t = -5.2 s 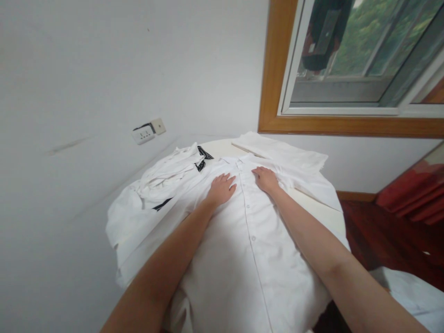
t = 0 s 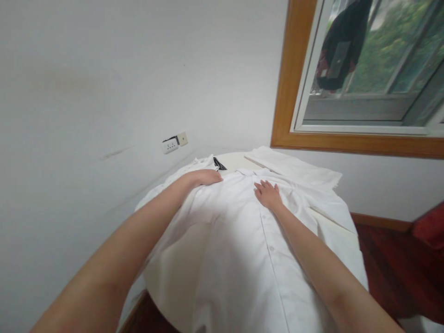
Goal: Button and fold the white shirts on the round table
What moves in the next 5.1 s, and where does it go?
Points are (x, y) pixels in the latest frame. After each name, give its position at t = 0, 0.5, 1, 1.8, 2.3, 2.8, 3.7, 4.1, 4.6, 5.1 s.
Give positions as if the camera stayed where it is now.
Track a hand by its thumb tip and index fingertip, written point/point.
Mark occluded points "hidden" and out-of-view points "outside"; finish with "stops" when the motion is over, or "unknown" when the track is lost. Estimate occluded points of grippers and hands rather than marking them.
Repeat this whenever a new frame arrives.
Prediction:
white button-up shirt: (258, 252) (261, 248) (262, 247) (266, 250) (266, 254) (267, 252) (268, 253) (268, 253) (259, 254) (258, 258)
left hand: (222, 182)/(221, 184) (237, 185)/(241, 184) (229, 194)/(232, 191) (233, 200)/(233, 190) (231, 197)/(229, 195) (219, 212)/(219, 203) (204, 207)/(206, 202) (217, 207)/(213, 199) (205, 208)/(208, 203) (202, 209)/(205, 202)

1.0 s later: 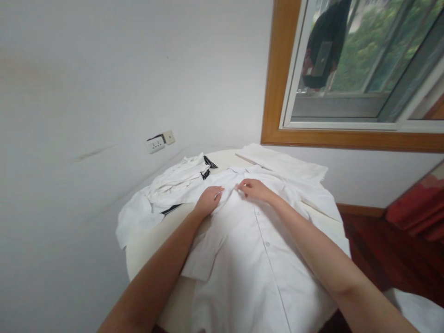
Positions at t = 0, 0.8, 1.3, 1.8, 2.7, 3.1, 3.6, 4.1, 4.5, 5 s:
white button-up shirt: (257, 244) (261, 247) (261, 250) (262, 248) (263, 249) (263, 249) (254, 251) (254, 256) (257, 255) (258, 254)
left hand: (221, 193)/(225, 190) (226, 199)/(226, 190) (225, 197)/(222, 195) (212, 212)/(212, 204) (196, 208)/(198, 203) (210, 207)/(205, 199) (198, 209)/(201, 204) (194, 210)/(197, 203) (197, 216)/(202, 203) (205, 185)/(212, 182)
right hand: (239, 187)/(240, 191) (263, 184)/(265, 189) (279, 192)/(285, 203) unknown

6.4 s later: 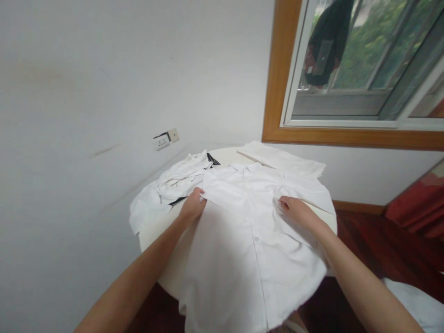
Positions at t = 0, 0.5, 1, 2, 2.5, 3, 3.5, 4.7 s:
left hand: (204, 198)/(204, 193) (196, 209)/(201, 208) (216, 191)/(214, 192) (226, 190)/(219, 181) (234, 192)/(232, 181) (247, 205)/(244, 192) stops
right hand: (283, 204)/(281, 207) (283, 204)/(281, 203) (280, 204)/(283, 209) (270, 209)/(266, 201) (268, 212)/(263, 203) (289, 173)/(293, 176) (283, 160)/(286, 163) (316, 177)/(319, 179)

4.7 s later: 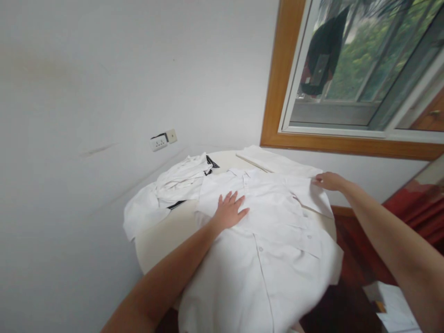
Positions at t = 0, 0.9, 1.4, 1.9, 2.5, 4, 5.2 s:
left hand: (248, 210)/(245, 198) (228, 188)/(230, 183) (230, 200)/(233, 194) (224, 191)/(229, 188) (244, 206)/(247, 206) (221, 209)/(228, 215) (221, 204)/(229, 207)
right hand: (314, 183)/(317, 185) (272, 183)/(270, 182) (296, 194)/(300, 199) (270, 195)/(268, 198) (282, 182)/(276, 178) (282, 167)/(278, 168) (282, 164)/(278, 162)

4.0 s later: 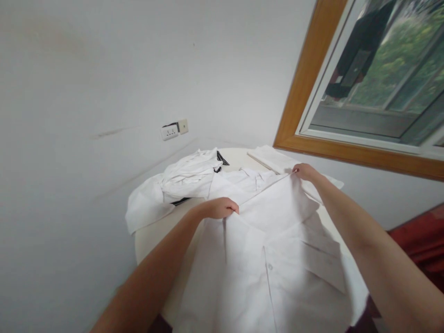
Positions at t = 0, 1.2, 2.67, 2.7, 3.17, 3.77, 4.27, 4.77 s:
white button-up shirt: (264, 254) (264, 255) (266, 259) (266, 260) (265, 261) (266, 261) (264, 259) (262, 270)
left hand: (229, 213)/(236, 220) (230, 207)/(238, 212) (231, 209)/(240, 217) (233, 208)/(242, 215) (247, 230)/(252, 231) (204, 229)/(213, 238) (242, 201)/(243, 190) (247, 192)/(245, 187)
right hand: (298, 174)/(293, 174) (300, 170)/(295, 168) (274, 204)/(273, 194) stops

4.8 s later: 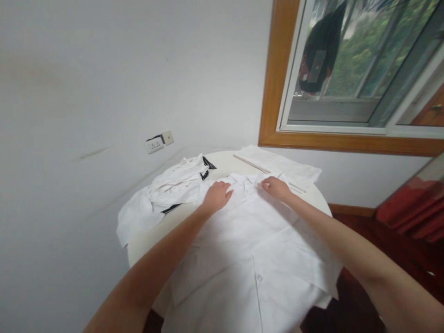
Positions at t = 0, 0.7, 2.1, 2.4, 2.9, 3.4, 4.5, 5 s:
white button-up shirt: (254, 261) (254, 251) (251, 230) (253, 238) (254, 250) (253, 249) (255, 240) (252, 228)
left hand: (232, 192)/(231, 187) (233, 173)/(226, 177) (229, 166)/(228, 163) (226, 208)/(230, 209) (220, 218)/(227, 217) (226, 196)/(230, 191) (209, 181)/(209, 180) (209, 178)/(206, 176)
right hand: (262, 186)/(261, 187) (258, 173)/(263, 175) (265, 166)/(262, 165) (278, 204)/(273, 204) (282, 220)/(275, 222) (263, 192)/(260, 185) (280, 172)/(282, 173) (274, 168)/(275, 165)

